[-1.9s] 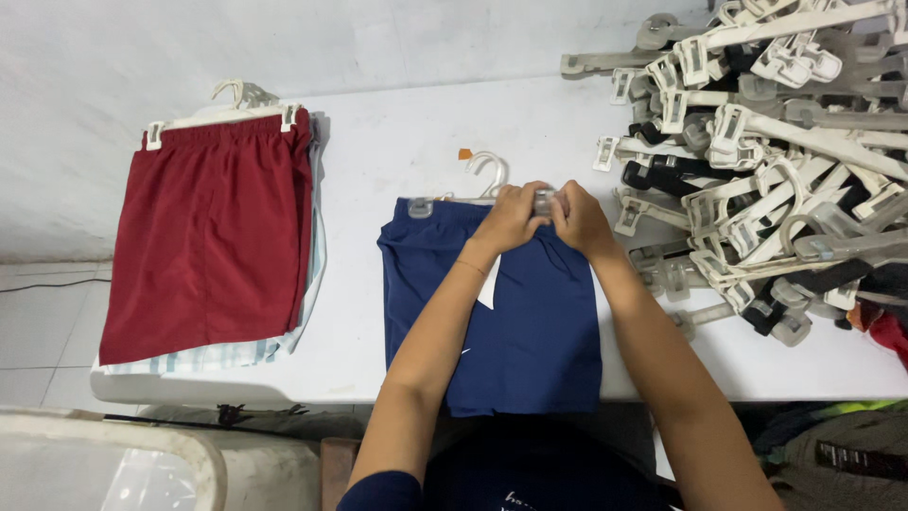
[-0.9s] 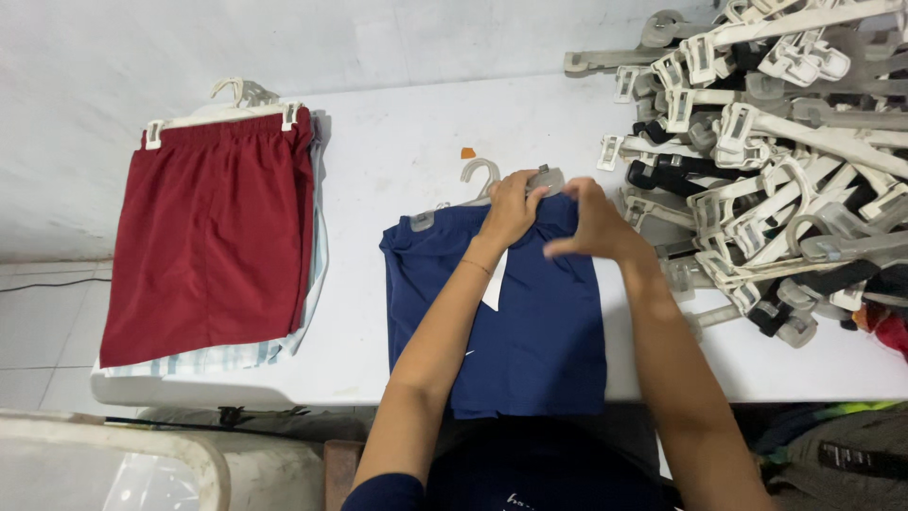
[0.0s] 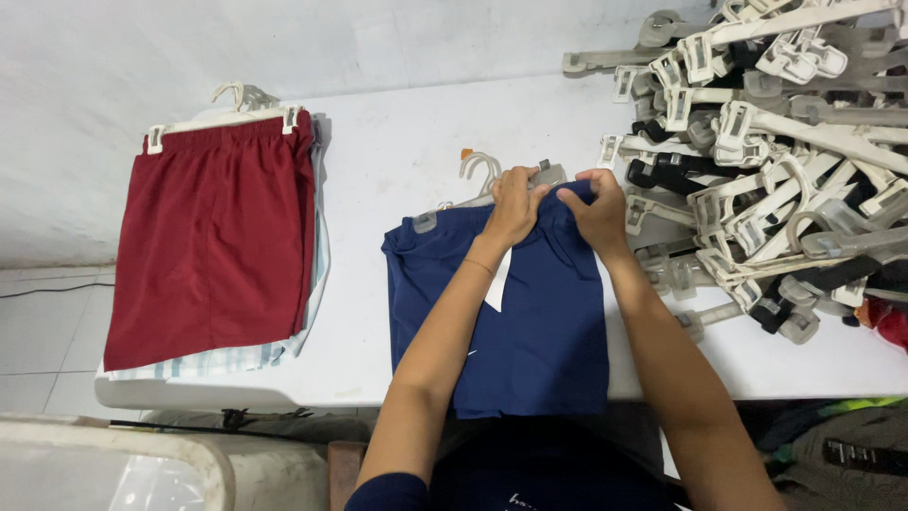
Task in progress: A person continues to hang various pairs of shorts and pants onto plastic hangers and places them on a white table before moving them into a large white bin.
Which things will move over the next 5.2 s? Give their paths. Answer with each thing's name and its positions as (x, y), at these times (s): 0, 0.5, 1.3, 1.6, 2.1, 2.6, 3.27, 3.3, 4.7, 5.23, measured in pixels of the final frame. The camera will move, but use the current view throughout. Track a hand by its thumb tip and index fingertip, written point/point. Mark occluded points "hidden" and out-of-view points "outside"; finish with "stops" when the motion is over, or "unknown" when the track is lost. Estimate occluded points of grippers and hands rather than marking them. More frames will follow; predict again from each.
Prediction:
navy blue shorts with white logo: (509, 315) (509, 312) (504, 313) (507, 310) (507, 313) (509, 311) (509, 312) (509, 312) (509, 313) (476, 287)
translucent grey clip hanger: (485, 200) (487, 200) (493, 193) (500, 185) (490, 192) (490, 192) (491, 195) (491, 195) (492, 200) (499, 165)
left hand: (551, 192)/(541, 177) (553, 196)/(543, 184) (559, 221)/(539, 202) (565, 217)/(544, 200) (548, 214)/(537, 205) (545, 209)/(535, 205) (553, 206)/(537, 205) (553, 206)/(537, 206) (557, 211)/(551, 201) (587, 285)/(586, 246)
right hand: (560, 200)/(580, 187) (563, 211)/(579, 192) (571, 193)/(587, 174) (573, 189)/(583, 171) (562, 210)/(567, 182) (559, 210)/(565, 185) (588, 198)/(604, 190) (589, 201)/(605, 194) (556, 228)/(560, 195) (567, 180)/(572, 164)

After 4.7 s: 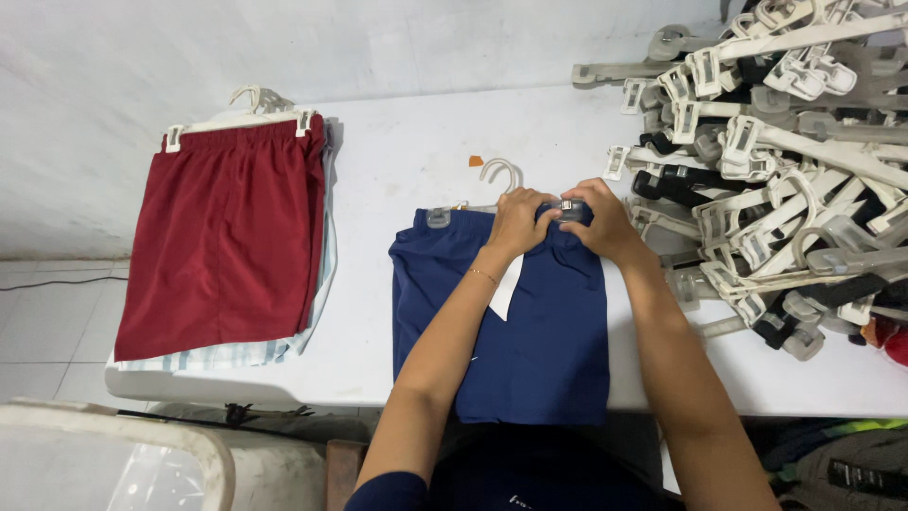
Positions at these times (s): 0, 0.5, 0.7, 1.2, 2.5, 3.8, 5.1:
navy blue shorts with white logo: (512, 319) (481, 293) (490, 294) (495, 298) (499, 286) (505, 301) (229, 228)
translucent grey clip hanger: (498, 207) (506, 173) (506, 152) (506, 173) (507, 179) (486, 183) (233, 99)
left hand: (562, 220)/(557, 210) (590, 294)/(590, 255) (590, 374)/(597, 335) (486, 334)/(464, 308) (568, 457)/(605, 417) (440, 386)/(394, 372) (107, 331)/(68, 366)
right hand: (561, 236)/(565, 204) (573, 189)/(578, 174) (570, 167)/(576, 152) (569, 183)/(585, 164) (569, 348)/(591, 340) (541, 208)/(545, 189) (287, 119)/(293, 103)

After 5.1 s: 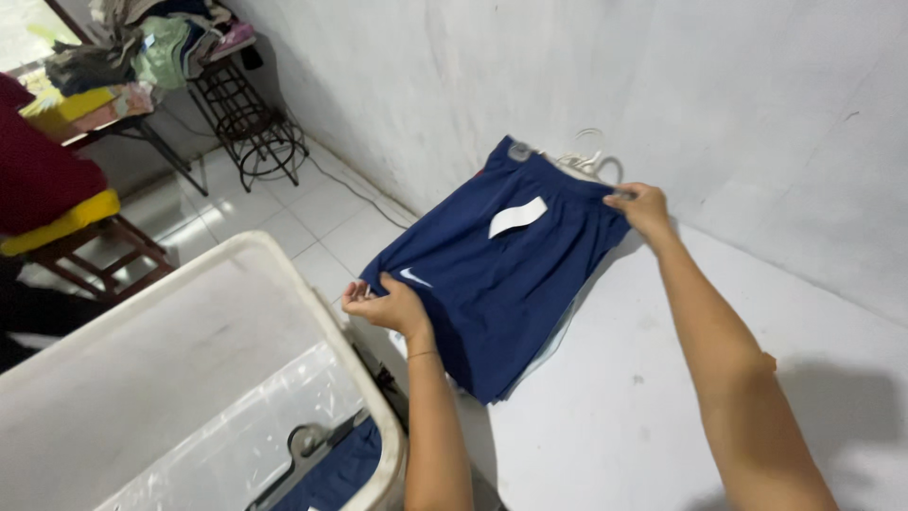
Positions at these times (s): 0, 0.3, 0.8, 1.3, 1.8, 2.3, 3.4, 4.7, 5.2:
navy blue shorts with white logo: (499, 264) (492, 261) (470, 268) (482, 265) (479, 269) (469, 293) (667, 480) (674, 488) (664, 477)
translucent grey clip hanger: (572, 169) (557, 176) (541, 186) (539, 206) (548, 194) (568, 246) outside outside outside
stack of red and striped shorts on hangers: (546, 349) (546, 349) (546, 349) (570, 280) (542, 266) (504, 308) outside outside outside
left hand: (384, 286)/(352, 294) (391, 273)/(362, 272) (548, 204)/(519, 189) (545, 188)/(548, 187) (567, 237)/(534, 195) (562, 271)/(551, 257) outside outside outside
right hand: (600, 204)/(613, 193) (584, 200)/(601, 194) (574, 232)/(588, 208) (594, 218)/(605, 210) (589, 222)/(599, 230) (598, 301)/(618, 305) outside outside outside

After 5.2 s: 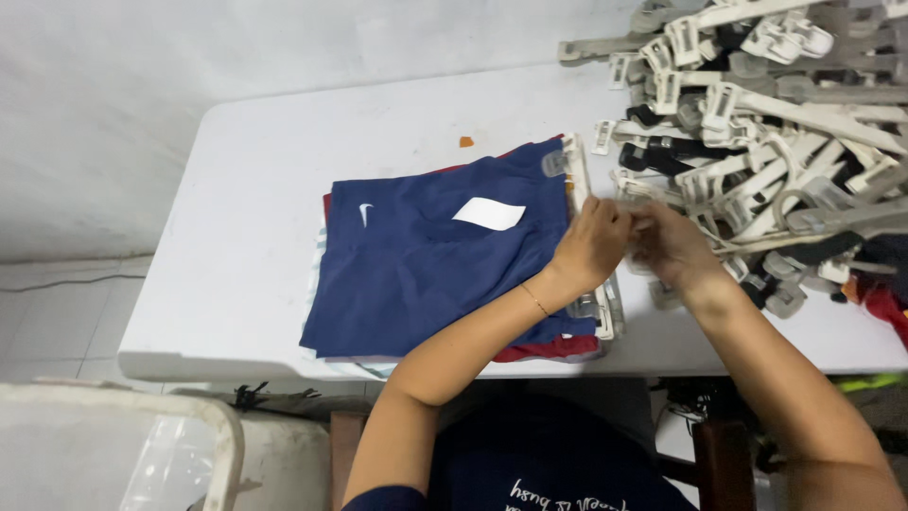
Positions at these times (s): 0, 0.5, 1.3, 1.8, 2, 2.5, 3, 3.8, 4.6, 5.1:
navy blue shorts with white logo: (440, 258) (461, 258) (388, 251) (350, 260) (373, 331) hidden hidden hidden hidden hidden
translucent grey clip hanger: (576, 227) (599, 217) hidden hidden hidden hidden hidden hidden hidden hidden
stack of red and striped shorts on hangers: (457, 264) (470, 266) (465, 281) (449, 270) (446, 258) (410, 269) (409, 275) (410, 270) (400, 278) (338, 301)
left hand: (618, 235)/(619, 234) (593, 363)/(533, 301) (553, 117)/(538, 134) (449, 171)/(431, 164) (382, 184)/(375, 183) (308, 267)/(309, 271) (286, 276)/(257, 283) (395, 328)/(398, 328) (359, 357)/(345, 348) (298, 399)/(277, 381)
right hand: (639, 218)/(638, 228) (662, 188)/(660, 191) (544, 56)/(510, 106) (527, 167)/(477, 89) (478, 171)/(439, 130) (374, 205)/(374, 183) (370, 202)/(390, 191) (381, 204)/(410, 204) (407, 210)/(426, 217) (340, 213)/(338, 229)

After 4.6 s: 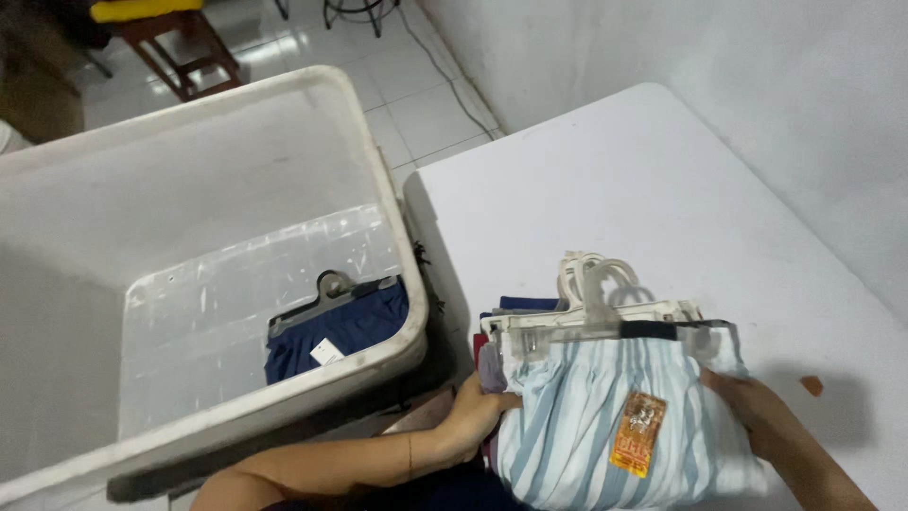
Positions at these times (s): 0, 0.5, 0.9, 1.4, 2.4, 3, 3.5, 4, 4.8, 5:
stack of red and striped shorts on hangers: (617, 405) (567, 371) (485, 338) (318, 288) (228, 185) (261, 177) (286, 212) (310, 245) (319, 235) (329, 259)
left hand: (523, 413)/(520, 383) (464, 385)/(468, 348) (360, 333)/(361, 298) (179, 308)/(188, 313) (128, 223)/(126, 210) (192, 207)/(194, 195) (217, 215)/(218, 202) (243, 241)/(246, 236) (250, 232)/(264, 234) (278, 258)/(288, 273)
right hand: (698, 374)/(698, 389) (665, 332)/(638, 323) (622, 286)/(618, 285) (406, 204)/(427, 217) (271, 137)/(291, 144) (292, 135)/(325, 135) (324, 165)/(335, 175) (328, 180)/(338, 189) (350, 208)/(358, 218) (352, 214)/(360, 225)

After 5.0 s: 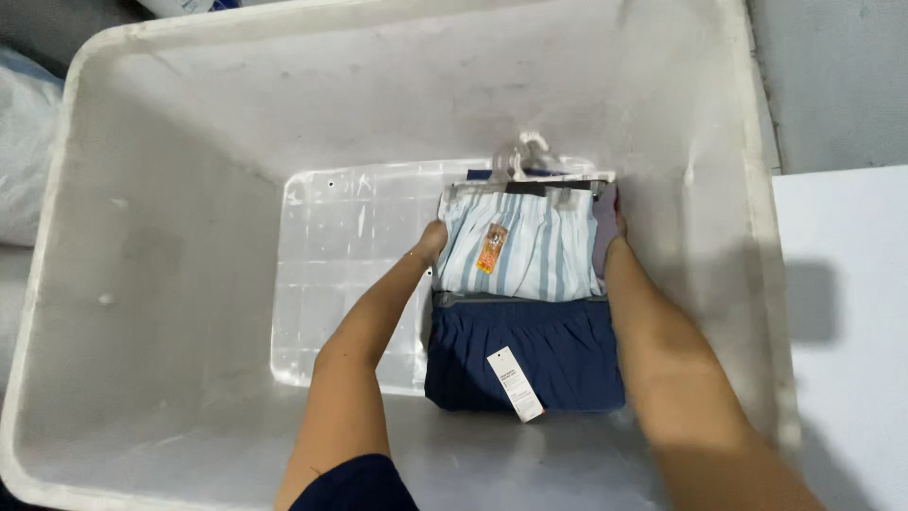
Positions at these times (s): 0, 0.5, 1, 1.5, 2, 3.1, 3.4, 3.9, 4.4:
stack of red and striped shorts on hangers: (522, 238) (519, 240) (519, 237) (519, 241) (524, 233) (562, 253) (562, 253) (562, 253) hidden
left hand: (460, 216)/(460, 229) (465, 225)/(431, 227) (462, 196)/(453, 223) (448, 197)/(448, 215) (546, 258)/(542, 207) (571, 299)/(569, 250) (608, 393)/(576, 378) outside outside
right hand: (589, 208)/(583, 214) (575, 192)/(599, 200) (562, 203)/(603, 209) (545, 249)/(525, 182) (576, 191)/(571, 187) (586, 289)/(595, 270) (633, 396)/(636, 370) outside outside

